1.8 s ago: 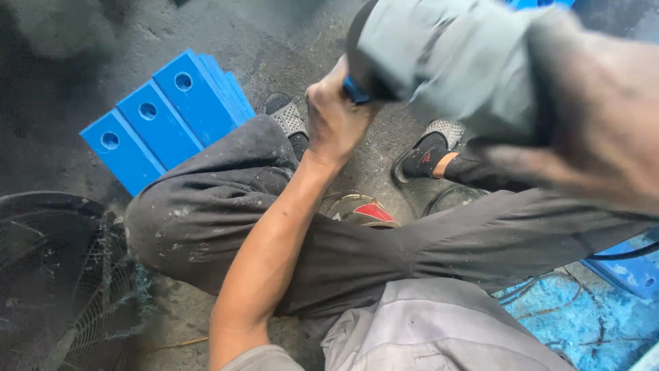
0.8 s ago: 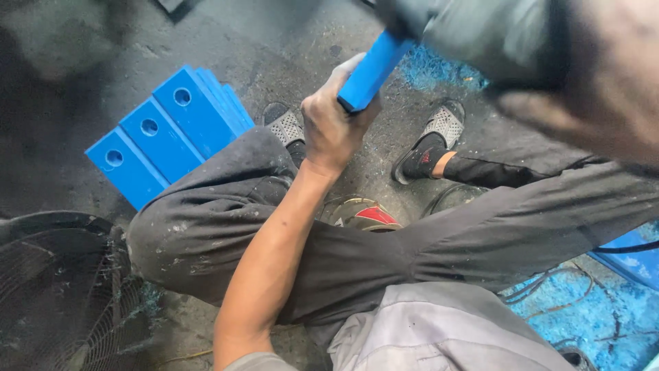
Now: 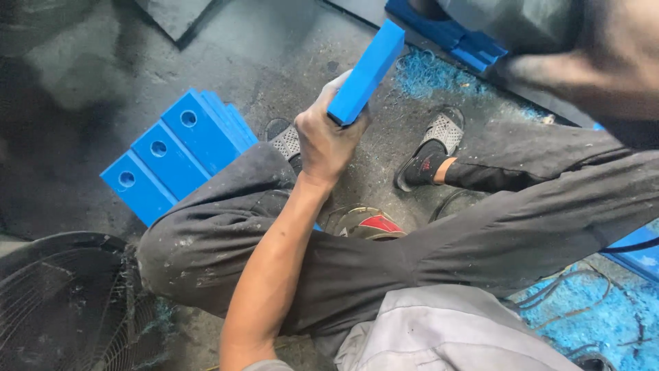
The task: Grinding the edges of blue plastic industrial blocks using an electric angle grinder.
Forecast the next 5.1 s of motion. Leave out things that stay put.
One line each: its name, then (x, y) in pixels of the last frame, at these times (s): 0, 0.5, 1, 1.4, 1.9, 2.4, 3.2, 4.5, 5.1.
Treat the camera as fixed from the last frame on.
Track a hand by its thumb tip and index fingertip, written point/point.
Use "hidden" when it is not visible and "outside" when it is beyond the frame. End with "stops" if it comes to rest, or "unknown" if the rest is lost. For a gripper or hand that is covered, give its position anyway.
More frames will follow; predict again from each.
gray electric angle grinder: (530, 21) (519, 32) (509, 41) (582, 53) (593, 88) (582, 60) (522, 49) (260, 133) (253, 133)
blue plastic block with holes: (367, 72) (364, 70) (362, 79) (360, 64) (361, 49) (274, 81) (309, 76) (277, 97) (282, 95)
left hand: (363, 105)/(349, 68) (362, 101)/(346, 68) (366, 101)/(350, 66) (365, 94)/(343, 67) (376, 86)/(353, 65) (322, 30)/(322, 16) (236, 130)/(236, 116) (234, 154)/(209, 155) (236, 155)/(212, 157)

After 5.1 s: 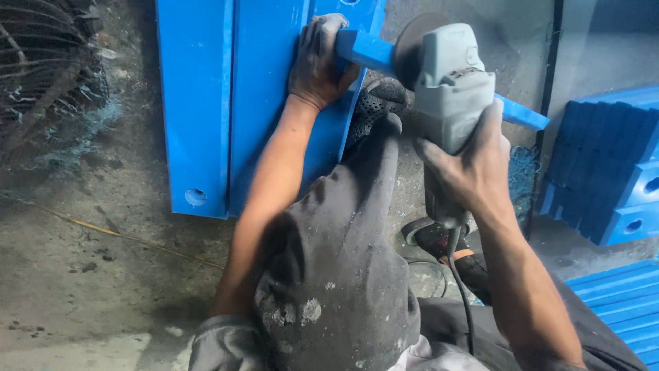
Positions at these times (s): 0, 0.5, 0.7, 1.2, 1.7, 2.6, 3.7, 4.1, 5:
gray electric angle grinder: (453, 118) (429, 99) (443, 105) (431, 120) (432, 125) (479, 130) (521, 161) (423, 110) (483, 130)
blue plastic block with holes: (499, 107) (477, 96) (487, 91) (469, 86) (469, 92) (417, 70) (453, 79) (458, 84) (412, 64)
left hand: (366, 60)/(342, 22) (363, 58)/(340, 21) (363, 59)/(339, 20) (366, 60)/(343, 23) (367, 63)/(345, 26) (365, 55)/(344, 23) (372, 57)/(346, 18) (352, 56)/(342, 27) (357, 31)/(337, 6)
right hand: (415, 141)/(468, 100) (394, 129)/(452, 87) (411, 132)/(469, 96) (403, 150)/(460, 114) (406, 154)/(462, 111) (445, 150)/(498, 124) (487, 169)/(533, 162) (402, 146)/(453, 101) (458, 153)/(514, 138)

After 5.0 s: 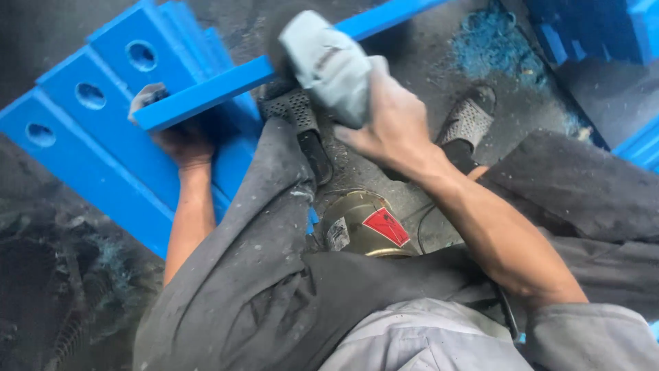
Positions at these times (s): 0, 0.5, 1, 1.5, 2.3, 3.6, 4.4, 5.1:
gray electric angle grinder: (345, 88) (441, 55) (409, 72) (421, 68) (483, 54) (506, 37) (379, 92) (223, 151)
blue plastic block with holes: (263, 70) (284, 60) (261, 73) (269, 65) (290, 62) (300, 53) (292, 68) (305, 57)
left hand: (188, 99)/(163, 94) (189, 102)/(157, 95) (190, 104)/(154, 97) (191, 101)/(155, 96) (192, 99)/(157, 93) (179, 100)/(157, 101) (194, 114)/(162, 106) (199, 111)/(159, 98)
right hand: (343, 123)/(378, 71) (415, 78)/(465, 41) (394, 99)/(441, 54) (392, 100)/(436, 58) (453, 64)/(500, 32) (479, 55)/(528, 22) (366, 120)/(399, 75) (243, 187)/(240, 126)

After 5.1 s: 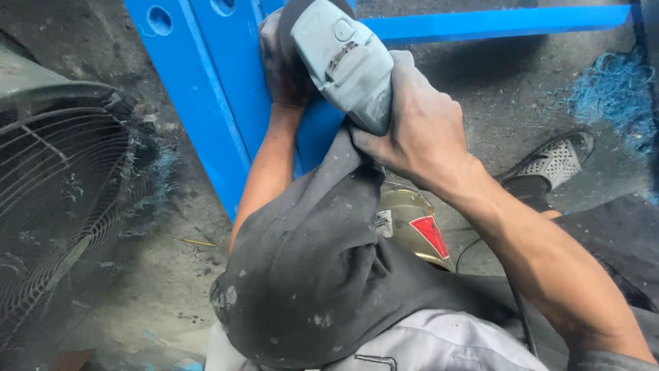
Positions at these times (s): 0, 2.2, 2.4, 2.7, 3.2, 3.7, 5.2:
gray electric angle grinder: (360, 88) hidden outside outside outside outside outside
blue plastic block with holes: (453, 27) (450, 36) (454, 43) (451, 7) outside outside (651, 199)
left hand: (320, 45)/(292, 17) (349, 37)/(317, 16) (339, 34)/(307, 17) (328, 18)/outside outside outside (610, 216)/(658, 177)

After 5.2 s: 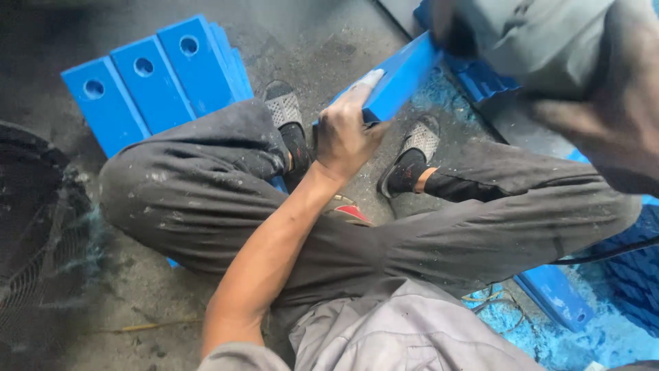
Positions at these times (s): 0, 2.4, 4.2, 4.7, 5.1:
gray electric angle grinder: (546, 46) (615, 187) outside hidden hidden
blue plastic block with holes: (391, 88) (421, 54) outside (487, 8) hidden
left hand: (388, 113)/(376, 69) (351, 46)/outside outside outside (178, 220)/(134, 241)
right hand: (517, 130)/(555, 37) (653, 192)/(629, 179) outside/(637, 151) unknown

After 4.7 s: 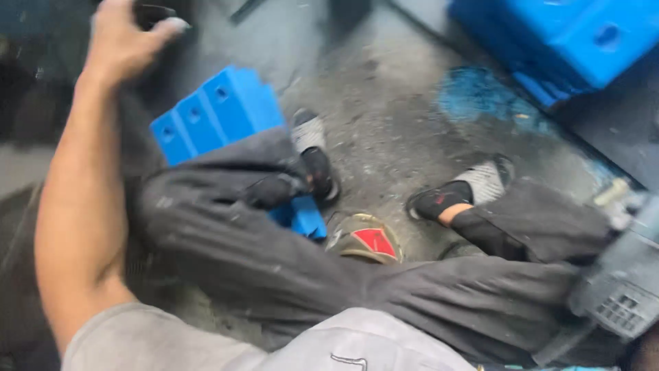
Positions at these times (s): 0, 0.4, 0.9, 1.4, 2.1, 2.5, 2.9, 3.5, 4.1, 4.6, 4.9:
gray electric angle grinder: hidden hidden hidden (550, 236) (524, 242) (476, 239) (388, 195) (295, 162) (231, 169) (347, 117) (275, 150)
blue plastic block with holes: (235, 118) (235, 118) (292, 168) (290, 157) (291, 126) (310, 121) (336, 115) (370, 115) (393, 92) (377, 115) (375, 113)
left hand: (175, 42)/(158, 15) (233, 239)/(207, 252) (264, 224)/(243, 220) (274, 197)/(257, 192) (264, 174)/(250, 168) (264, 168)/(249, 163) (258, 153)/(247, 137) (235, 178)/(217, 169) (252, 166)/(218, 160) (230, 168)/(218, 170) (228, 166)/(220, 166)

